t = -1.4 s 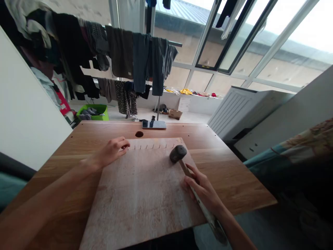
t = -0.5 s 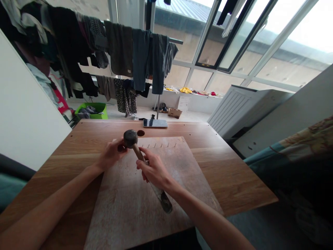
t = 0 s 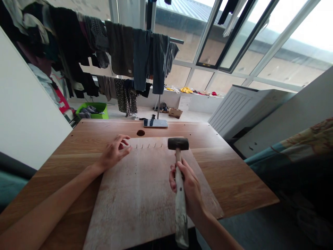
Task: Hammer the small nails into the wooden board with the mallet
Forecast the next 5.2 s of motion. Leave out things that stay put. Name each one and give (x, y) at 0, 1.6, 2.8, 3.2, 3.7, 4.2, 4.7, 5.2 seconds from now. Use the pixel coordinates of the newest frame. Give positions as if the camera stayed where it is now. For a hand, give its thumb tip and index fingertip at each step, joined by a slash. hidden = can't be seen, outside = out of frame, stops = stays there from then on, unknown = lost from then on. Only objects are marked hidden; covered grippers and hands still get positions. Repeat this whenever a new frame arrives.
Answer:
black-headed mallet with pale handle: (180, 181) (228, 162) (189, 173) (188, 171) (185, 159) stops
wooden board: (150, 186) (210, 170) (163, 174) (163, 172) (162, 162) stops
left hand: (131, 147)/(129, 140) (183, 197)/(188, 183) (137, 237)/(151, 205) (140, 221)/(154, 199) (141, 201)/(154, 184) (162, 128)/(161, 122) (150, 127)/(148, 125) (149, 127)/(146, 127)

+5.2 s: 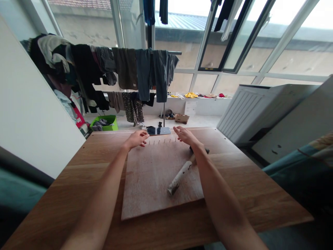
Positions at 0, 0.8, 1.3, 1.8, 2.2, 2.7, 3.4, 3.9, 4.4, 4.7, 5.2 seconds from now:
left hand: (151, 136)/(149, 136) (151, 134)/(150, 135) (154, 135)/(154, 136) (159, 139)/(160, 140) (160, 140)/(161, 141) (161, 145)/(161, 146) (161, 149)/(161, 149) (162, 150)/(163, 150) (164, 151)/(162, 151) (164, 149)/(164, 148) (163, 183)/(163, 184)
right hand: (173, 127)/(174, 131) (171, 132)/(171, 131) (169, 131)/(169, 129) (167, 137)/(164, 135) (166, 138)/(163, 139) (167, 141)/(165, 142) (163, 146)/(161, 148) (160, 140)/(157, 139) (161, 138)/(158, 134) (162, 137)/(159, 134) (180, 115)/(174, 108)

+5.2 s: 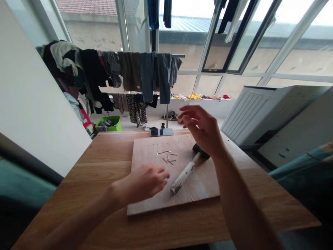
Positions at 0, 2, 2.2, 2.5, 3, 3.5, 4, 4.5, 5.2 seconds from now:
black-headed mallet with pale handle: (191, 166) (191, 166) (191, 166) (191, 166) (185, 175) (193, 179) (203, 177) (200, 169) (194, 156)
wooden board: (170, 170) (126, 173) (143, 174) (162, 173) stops
right hand: (183, 117)/(177, 110) (174, 201)/(170, 198) (196, 201)/(191, 196) (215, 190)/(211, 186) (179, 172)/(179, 173) (191, 175)/(189, 173) (198, 172)/(203, 161) (197, 169)/(193, 156) (188, 153)/(186, 148)

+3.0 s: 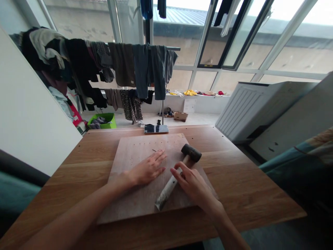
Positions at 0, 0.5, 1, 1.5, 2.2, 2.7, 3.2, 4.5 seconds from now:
black-headed mallet with pale handle: (179, 173) (187, 177) (197, 174) (194, 166) (188, 153) (189, 152) (191, 153) (193, 153)
left hand: (164, 168)/(168, 157) (169, 161)/(168, 150) (174, 166)/(179, 157) (158, 171)/(158, 169) (168, 163)/(166, 164) (168, 153)/(167, 154) (173, 141)/(174, 142) (174, 141)/(175, 140)
right hand: (172, 170)/(173, 171) (184, 173)/(182, 171) (192, 170)/(197, 157) (191, 166)/(188, 153) (182, 150)/(180, 145) (184, 149)/(180, 145) (187, 148)/(184, 145) (186, 147)/(187, 146)

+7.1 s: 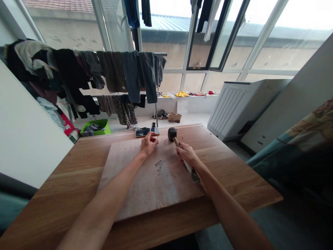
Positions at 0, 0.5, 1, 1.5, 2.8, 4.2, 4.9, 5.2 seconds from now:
black-headed mallet with pale handle: (182, 153) (182, 153) (179, 150) (173, 155) (180, 151) (167, 154) (164, 157) (164, 156)
left hand: (158, 138)/(158, 134) (159, 142)/(160, 139) (158, 142)/(159, 140) (158, 143)/(159, 140) (165, 163)/(168, 164) (151, 143)/(154, 140) stops
right hand: (177, 149)/(177, 150) (176, 149)/(176, 149) (173, 147)/(173, 148) (166, 151)/(166, 152) (174, 144)/(176, 147) (161, 149)/(161, 151) (156, 153)/(156, 152) (157, 152)/(155, 149)

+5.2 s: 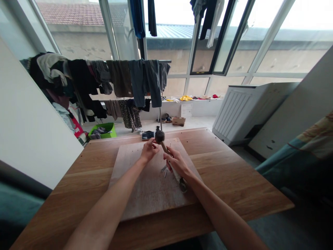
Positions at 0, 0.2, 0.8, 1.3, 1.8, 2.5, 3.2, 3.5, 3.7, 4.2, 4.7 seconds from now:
black-headed mallet with pale handle: (170, 158) (174, 155) (176, 154) (175, 154) (175, 154) (174, 155) (168, 159) (167, 159) (166, 160) (167, 160) (173, 155)
small metal nail: hidden hidden hidden (158, 154) (152, 148) stops
left hand: (157, 147)/(158, 141) (159, 147)/(158, 144) (164, 164)/(167, 165) (159, 158)/(161, 155) (153, 150)/(155, 149) (151, 147)/(155, 145) (154, 147)/(153, 144) (153, 148)/(153, 146) (153, 148)/(152, 146) (153, 148)/(151, 144) (162, 159)/(165, 152)
right hand: (164, 154)/(162, 152) (168, 149)/(168, 150) (172, 148)/(172, 150) (171, 148)/(171, 150) (171, 148)/(171, 150) (169, 151)/(169, 150) (161, 157)/(157, 151) (160, 158)/(157, 152) (160, 157)/(156, 150) (161, 156)/(158, 149) (168, 149)/(168, 147)

